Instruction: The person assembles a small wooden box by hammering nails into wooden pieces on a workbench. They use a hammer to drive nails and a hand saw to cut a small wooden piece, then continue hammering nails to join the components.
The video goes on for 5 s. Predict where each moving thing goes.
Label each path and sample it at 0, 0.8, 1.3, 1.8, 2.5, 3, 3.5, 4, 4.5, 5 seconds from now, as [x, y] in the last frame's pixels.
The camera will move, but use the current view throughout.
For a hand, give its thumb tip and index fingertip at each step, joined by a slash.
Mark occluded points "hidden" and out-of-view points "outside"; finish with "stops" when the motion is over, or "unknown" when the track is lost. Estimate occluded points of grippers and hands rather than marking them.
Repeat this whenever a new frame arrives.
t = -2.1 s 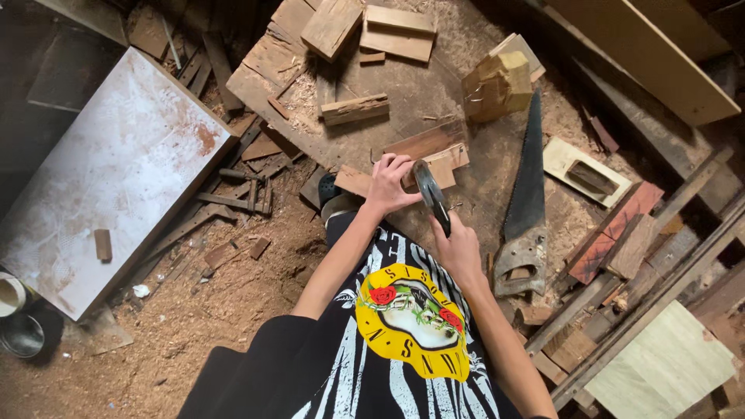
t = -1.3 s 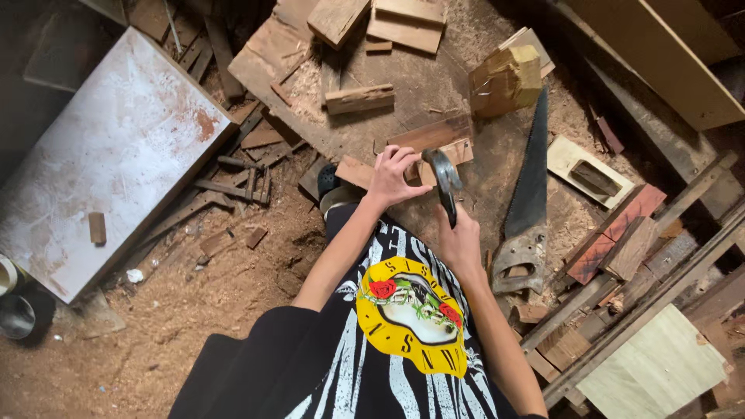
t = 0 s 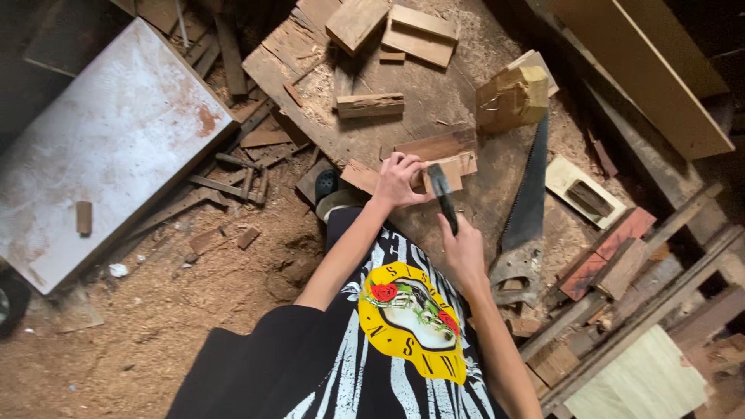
claw hammer with black handle: [445, 198] [443, 195] [449, 193] [465, 203] [475, 213] [490, 234] [487, 256] [480, 253] stops
small metal nail: hidden hidden hidden hidden hidden [458, 198] [458, 198] [467, 205] [437, 151] [445, 147]
left hand: [430, 195]/[424, 165] [428, 195]/[422, 166] [429, 192]/[423, 163] [430, 196]/[424, 160] [430, 191]/[423, 154] [441, 216]/[449, 211] [454, 205]/[459, 196] [466, 212]/[471, 205] [441, 153]/[444, 145] [446, 154]/[450, 148]
right hand: [441, 214]/[447, 221] [440, 216]/[446, 223] [441, 218]/[445, 222] [456, 220]/[457, 228] [466, 228]/[463, 246] [477, 246]/[468, 260] [473, 270]/[464, 285] [468, 267]/[461, 282] stops

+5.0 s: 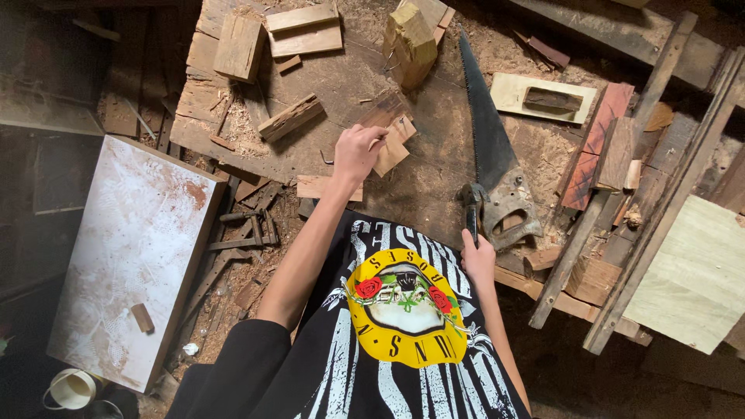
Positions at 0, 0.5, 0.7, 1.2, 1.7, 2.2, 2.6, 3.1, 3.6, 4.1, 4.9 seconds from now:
claw hammer with black handle: [471, 212] [470, 210] [469, 210] [422, 160] [421, 153] [412, 159] stops
right hand: [465, 230]/[465, 248] [463, 230]/[463, 245] [462, 227]/[462, 245] [419, 181]/[428, 192] [418, 173]/[427, 192] [410, 179]/[418, 187] stops

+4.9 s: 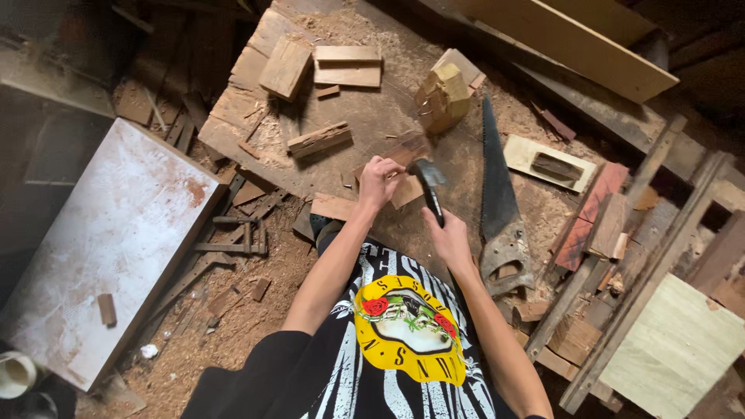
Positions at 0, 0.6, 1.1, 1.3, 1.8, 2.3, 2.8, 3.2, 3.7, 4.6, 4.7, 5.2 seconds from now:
claw hammer with black handle: [430, 192] [428, 194] [428, 192] [430, 192] [455, 192] [426, 191] [424, 193] [427, 194] stops
right hand: [426, 210]/[431, 222] [424, 212]/[431, 226] [423, 211]/[431, 223] [425, 210]/[431, 222] [449, 208]/[449, 229] [421, 208]/[429, 221] [420, 210]/[427, 221] [421, 212]/[429, 223] stops

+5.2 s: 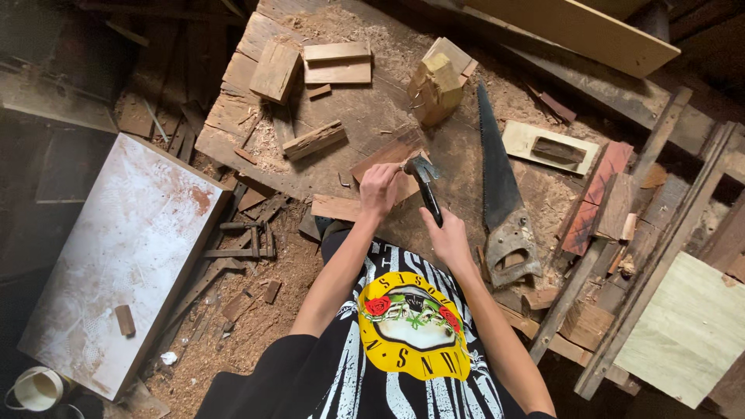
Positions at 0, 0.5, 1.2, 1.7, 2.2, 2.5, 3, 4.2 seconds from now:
left hand: [398, 173]/[399, 166] [399, 174]/[399, 167] [400, 174]/[400, 169] [398, 178]/[401, 168] [397, 176]/[398, 172] [396, 178]/[398, 170] [399, 177]/[400, 170] [411, 197]/[394, 169]

